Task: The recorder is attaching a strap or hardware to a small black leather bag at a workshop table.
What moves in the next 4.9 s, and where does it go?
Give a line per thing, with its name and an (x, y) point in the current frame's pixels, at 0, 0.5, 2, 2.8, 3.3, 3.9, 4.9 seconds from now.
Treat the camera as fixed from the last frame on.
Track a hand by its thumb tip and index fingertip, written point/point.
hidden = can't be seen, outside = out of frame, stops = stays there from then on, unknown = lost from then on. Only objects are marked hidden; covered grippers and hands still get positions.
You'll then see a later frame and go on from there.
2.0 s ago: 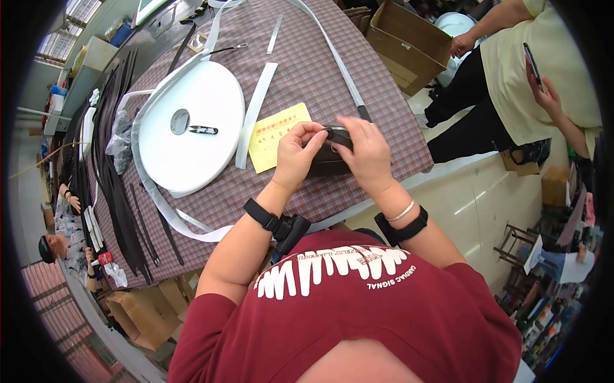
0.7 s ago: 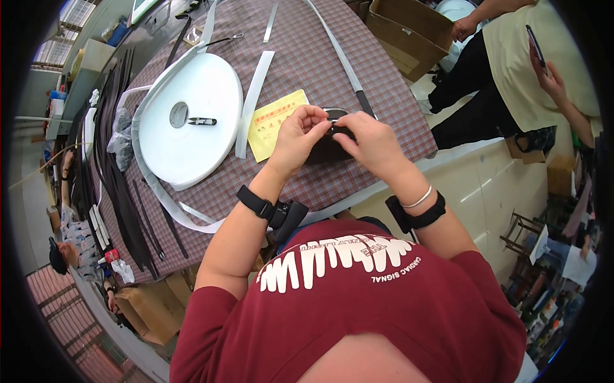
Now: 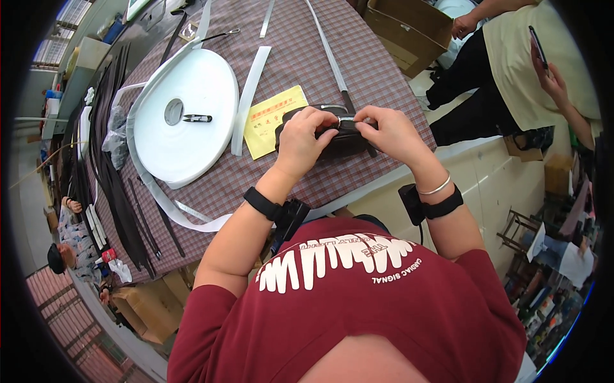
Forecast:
small black leather bag: (336, 140) (335, 139) (321, 134) (334, 144) (336, 147) (337, 146) (322, 139)
short black leather strap: (349, 125) (339, 127) (324, 131) (361, 141) (365, 143) (369, 148) (366, 149)
left hand: (334, 133)/(333, 119) (333, 135)/(329, 121) (301, 142)/(302, 135) (347, 137)/(349, 132) (350, 138)/(352, 136) (351, 135)/(351, 132) (350, 143)/(348, 142)
right hand: (361, 127)/(363, 124) (347, 127)/(348, 124) (342, 143)/(345, 125) (363, 150)/(368, 134) (361, 150)/(368, 134) (366, 158)/(372, 142) (360, 158)/(363, 142)

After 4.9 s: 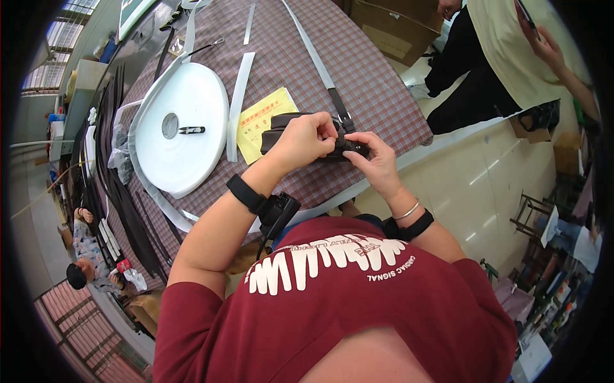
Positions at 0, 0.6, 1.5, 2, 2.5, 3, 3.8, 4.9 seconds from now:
small black leather bag: (305, 140) (303, 142) (302, 136) (303, 141) (305, 137) (302, 127) (290, 128) (295, 143)
short black leather strap: (351, 146) (350, 146) (354, 143) (354, 144) (350, 144) (352, 141) (352, 141) (361, 130)
left hand: (334, 141)/(331, 140) (337, 141)/(337, 140) (335, 147)/(332, 140) (337, 152)/(335, 140) (335, 150)/(337, 138) (335, 145)/(337, 133) (339, 147)/(337, 136) (353, 140)/(346, 131)
right hand: (346, 155)/(348, 138) (346, 151)/(345, 134) (346, 151)/(350, 135) (350, 152)/(349, 137) (349, 154)/(351, 135) (349, 150)/(350, 133) (352, 149)/(350, 133) (377, 126)/(376, 124)

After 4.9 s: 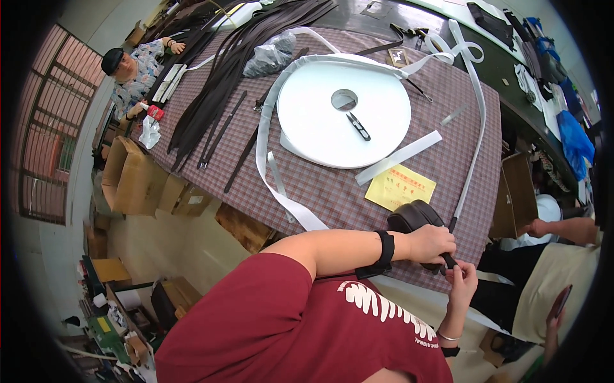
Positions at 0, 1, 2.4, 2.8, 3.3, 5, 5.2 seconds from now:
small black leather bag: (418, 228) (433, 231) (428, 231) (421, 230) (406, 219) stops
clear plastic bag of black loops: (269, 56) (269, 56) (269, 56) (269, 56) (269, 56) (261, 97) (266, 100)
left hand: (442, 262)/(446, 253) (434, 256)/(445, 249) (437, 250)/(445, 242) (439, 255)/(448, 245) (255, 87)/(256, 77) (244, 111)/(240, 112) (244, 112)/(242, 113)
right hand: (456, 267)/(456, 264) (441, 268)/(446, 267) (442, 263)/(453, 251) (442, 259)/(451, 248) (402, 222)/(409, 201) (278, 89)/(277, 80) (279, 97)/(281, 90)

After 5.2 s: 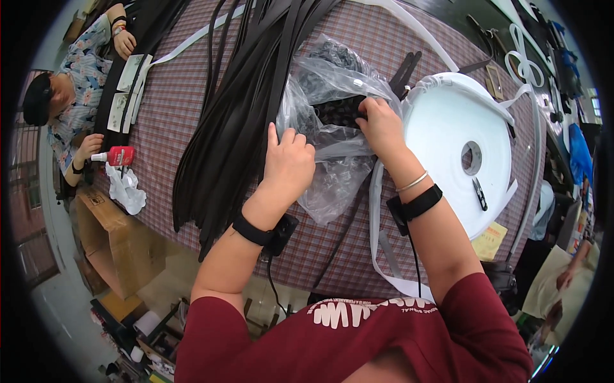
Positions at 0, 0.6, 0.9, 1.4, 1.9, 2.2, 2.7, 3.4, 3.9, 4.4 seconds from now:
small black keeper loop: hidden (379, 121) hidden hidden hidden hidden (506, 283) hidden hidden hidden
left hand: (307, 156)/(301, 156) (346, 149)/(352, 124) (373, 145)/(381, 115) (508, 277)/(514, 274) (504, 279)/(510, 274) (502, 284)/(508, 281) (502, 283)/(509, 281) (499, 288)/(508, 278) (500, 288)/(507, 280) (501, 288)/(507, 283)
right hand: (359, 123)/(361, 109) (388, 118)/(377, 108) (395, 158)/(407, 126) (506, 287)/(517, 283) (505, 282)/(510, 276) (506, 285)/(504, 282) (505, 288)/(504, 282) (500, 291)/(509, 285) stops

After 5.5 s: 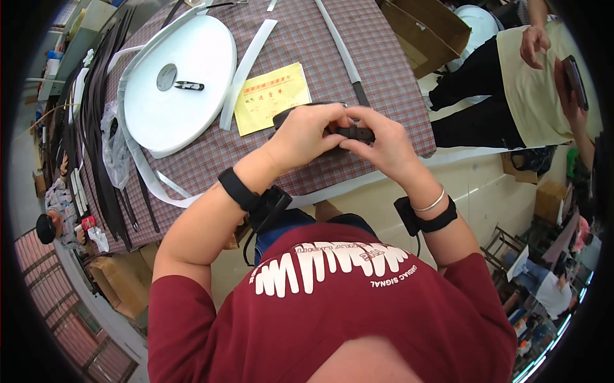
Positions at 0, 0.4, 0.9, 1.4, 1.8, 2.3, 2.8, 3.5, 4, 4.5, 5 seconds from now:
small black leather bag: (319, 134) (323, 137) (331, 128) (327, 131) (332, 125) (325, 123) stops
short black leather strap: (357, 133) (357, 113) (379, 122) (381, 119) (405, 96) (330, 97) (267, 104) (360, 85) (393, 119) (395, 141) (393, 144)
small black keeper loop: hidden hidden hidden hidden hidden hidden hidden hidden (167, 115) (361, 129) (374, 137)
left hand: (342, 139)/(340, 122) (321, 129)/(326, 118) (342, 134)/(343, 93) (354, 133)/(354, 115) (353, 123)/(353, 101) (296, 145)/(278, 122) (208, 166)/(204, 160) (132, 129)/(127, 127) (160, 117)/(167, 108) (354, 122)/(363, 116) (371, 130)/(377, 123)
right hand: (351, 138)/(353, 118) (364, 126)/(366, 111) (395, 131)/(391, 115) (399, 128)/(397, 115) (418, 118)/(419, 93) (296, 142)/(263, 100) (283, 112)/(269, 95) (370, 95)/(374, 88) (402, 131)/(399, 113) (405, 149)/(403, 143) (398, 147)/(397, 147)

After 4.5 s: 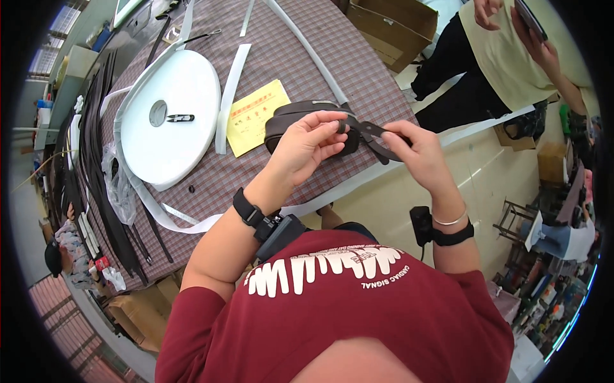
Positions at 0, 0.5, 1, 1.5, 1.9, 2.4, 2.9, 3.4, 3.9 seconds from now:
short black leather strap: (376, 131) (375, 134) (371, 141) (368, 144) (341, 114) (340, 120) (334, 125) (331, 127) (333, 130)
small black keeper loop: (342, 126) (356, 131) (356, 138) hidden hidden hidden hidden hidden hidden
left hand: (333, 122)/(341, 114) (351, 126)/(356, 119) (354, 145)/(353, 134) (350, 138)/(344, 137) (317, 125)/(313, 115) (328, 129)/(324, 117) (326, 134)/(322, 122) stops
right hand: (387, 136)/(384, 132) (380, 136)/(380, 137) (372, 146)/(372, 143) (362, 151)/(364, 134) (357, 117)/(358, 109) (351, 122)/(351, 121) (339, 127)/(340, 124) (334, 129)/(336, 128) (334, 128)/(336, 132)

